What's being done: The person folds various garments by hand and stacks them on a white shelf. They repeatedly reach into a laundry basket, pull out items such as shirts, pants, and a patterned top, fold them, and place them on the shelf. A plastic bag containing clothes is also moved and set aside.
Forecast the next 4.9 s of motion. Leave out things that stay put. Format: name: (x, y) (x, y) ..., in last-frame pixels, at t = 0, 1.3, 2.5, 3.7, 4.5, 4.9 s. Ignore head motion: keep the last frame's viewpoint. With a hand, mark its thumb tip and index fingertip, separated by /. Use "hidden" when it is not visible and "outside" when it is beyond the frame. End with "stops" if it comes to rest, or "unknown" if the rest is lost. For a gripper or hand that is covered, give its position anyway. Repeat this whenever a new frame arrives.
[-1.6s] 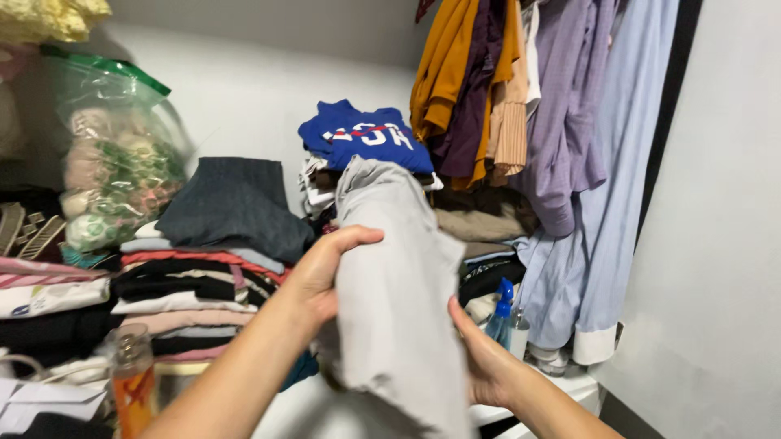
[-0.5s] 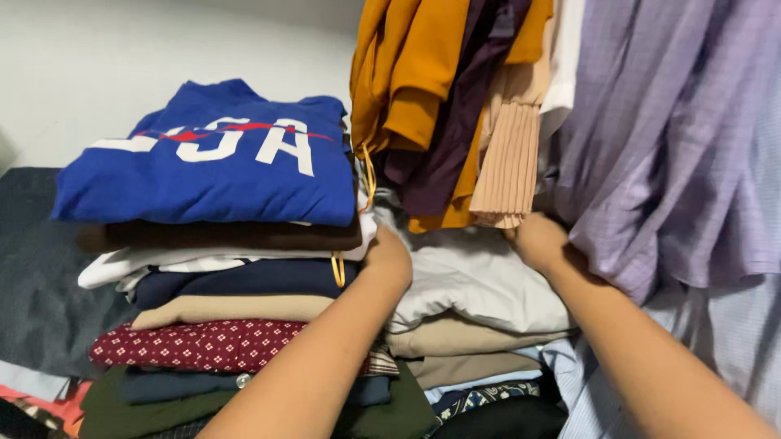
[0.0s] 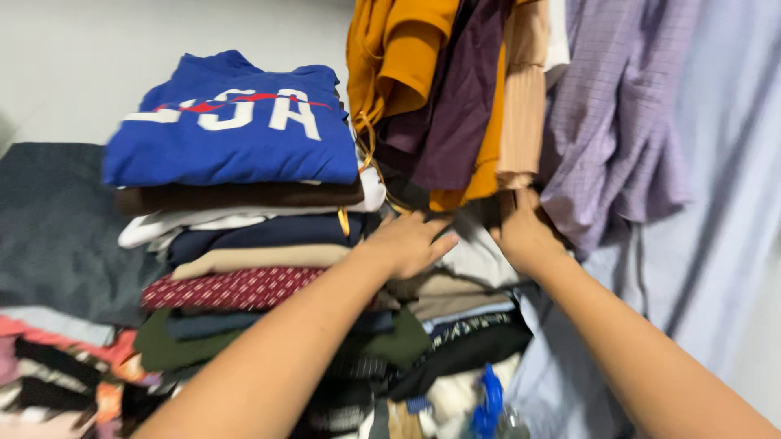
left hand: (452, 238)/(443, 219) outside outside outside outside outside
right hand: (491, 225)/(504, 185) outside outside outside outside outside

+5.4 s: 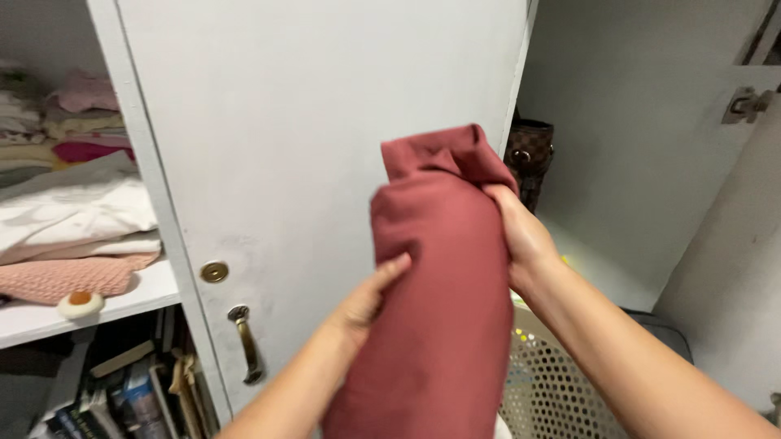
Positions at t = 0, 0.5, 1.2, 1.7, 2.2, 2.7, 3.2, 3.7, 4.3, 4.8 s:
bundle of maroon and blue patterned garments: (433, 293) (492, 311) outside outside outside hidden hidden hidden hidden hidden
white ribbed garment: outside outside outside outside outside outside outside outside outside (406, 430)
left hand: (404, 260)/(438, 271) (472, 225)/(484, 249) (623, 363)/(594, 360) (572, 388)/(542, 381) (455, 382)/(451, 372) (402, 398)/(404, 397) (399, 399)/(401, 397) (398, 403)/(399, 402) outside/(427, 370) (422, 400)/(421, 367)
right hand: (483, 188)/(458, 190) (546, 238)/(527, 234) outside outside outside outside/(449, 427) outside outside outside/(410, 421) (455, 374)/(446, 356)

